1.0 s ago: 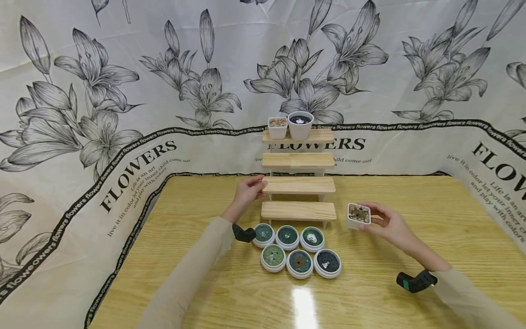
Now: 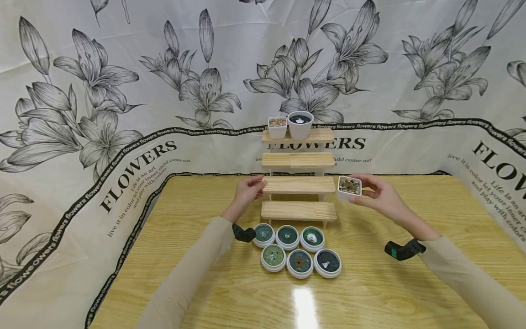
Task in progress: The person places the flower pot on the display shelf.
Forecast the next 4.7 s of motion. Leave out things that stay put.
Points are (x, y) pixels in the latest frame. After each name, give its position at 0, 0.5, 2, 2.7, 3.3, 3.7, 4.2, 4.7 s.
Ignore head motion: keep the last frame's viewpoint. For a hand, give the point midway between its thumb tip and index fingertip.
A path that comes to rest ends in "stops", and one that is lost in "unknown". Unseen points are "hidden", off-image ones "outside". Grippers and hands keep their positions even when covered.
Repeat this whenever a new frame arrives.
square white pot with brown-green succulent: (349, 188) (339, 173) (322, 134) (320, 131) stops
right hand: (357, 188) (347, 172) (331, 131) (330, 128) (333, 124) stops

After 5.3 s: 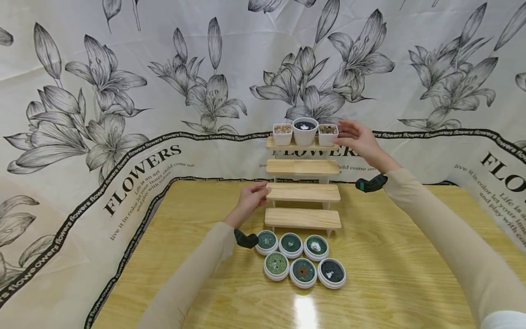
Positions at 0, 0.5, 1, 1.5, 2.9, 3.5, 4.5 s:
right hand: (344, 129) (352, 140) (350, 162) (345, 185) (343, 249) (341, 261) (338, 266)

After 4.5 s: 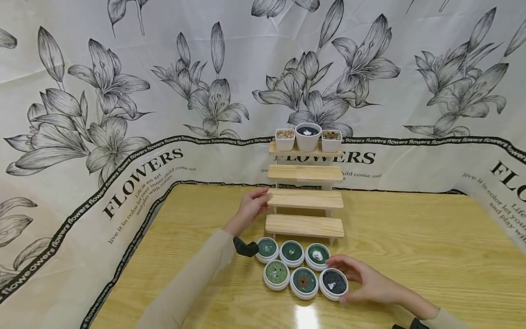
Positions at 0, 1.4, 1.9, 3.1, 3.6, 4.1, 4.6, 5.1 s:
round white pot with dark navy top: (334, 283) (334, 282) (334, 282) (326, 223) (316, 207) (307, 193) (298, 180) (299, 170)
right hand: (341, 276) (340, 281) (342, 280) (333, 222) (325, 208) (315, 194) (307, 181) (307, 170)

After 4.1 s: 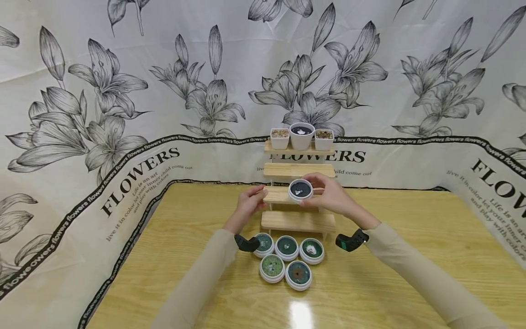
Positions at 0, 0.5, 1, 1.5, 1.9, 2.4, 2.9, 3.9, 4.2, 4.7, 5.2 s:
round white pot with dark navy top: (301, 190) (293, 178) (293, 168) (292, 164) stops
right hand: (309, 190) (301, 178) (301, 168) (300, 165) (300, 164) (300, 163) (300, 161) (308, 182) (312, 195) (321, 220) (326, 238)

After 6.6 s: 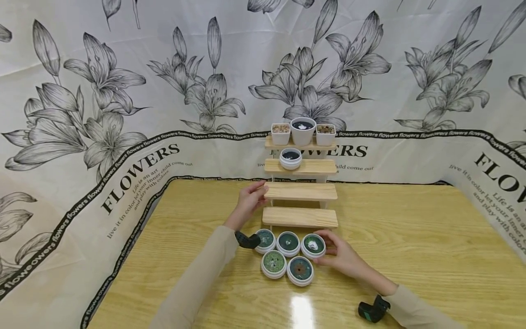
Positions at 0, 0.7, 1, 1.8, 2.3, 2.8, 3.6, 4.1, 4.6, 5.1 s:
round white pot with green top and white center: (313, 246) (322, 248) (328, 243) (327, 219) (328, 201) (328, 182) (322, 166) (320, 161) stops
right hand: (320, 246) (330, 247) (336, 244) (335, 220) (336, 201) (337, 182) (331, 165) (329, 161) stops

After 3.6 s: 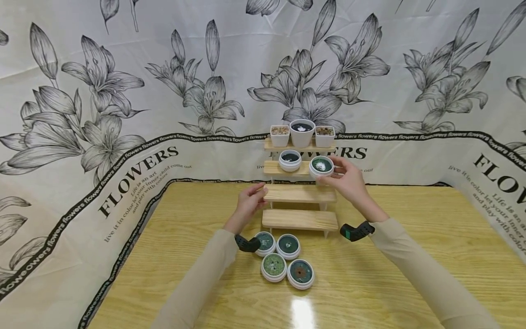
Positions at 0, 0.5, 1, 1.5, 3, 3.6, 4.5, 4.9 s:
right hand: (330, 167) (328, 163) (328, 161) (327, 161) (329, 175) (326, 203) (321, 252) (318, 268)

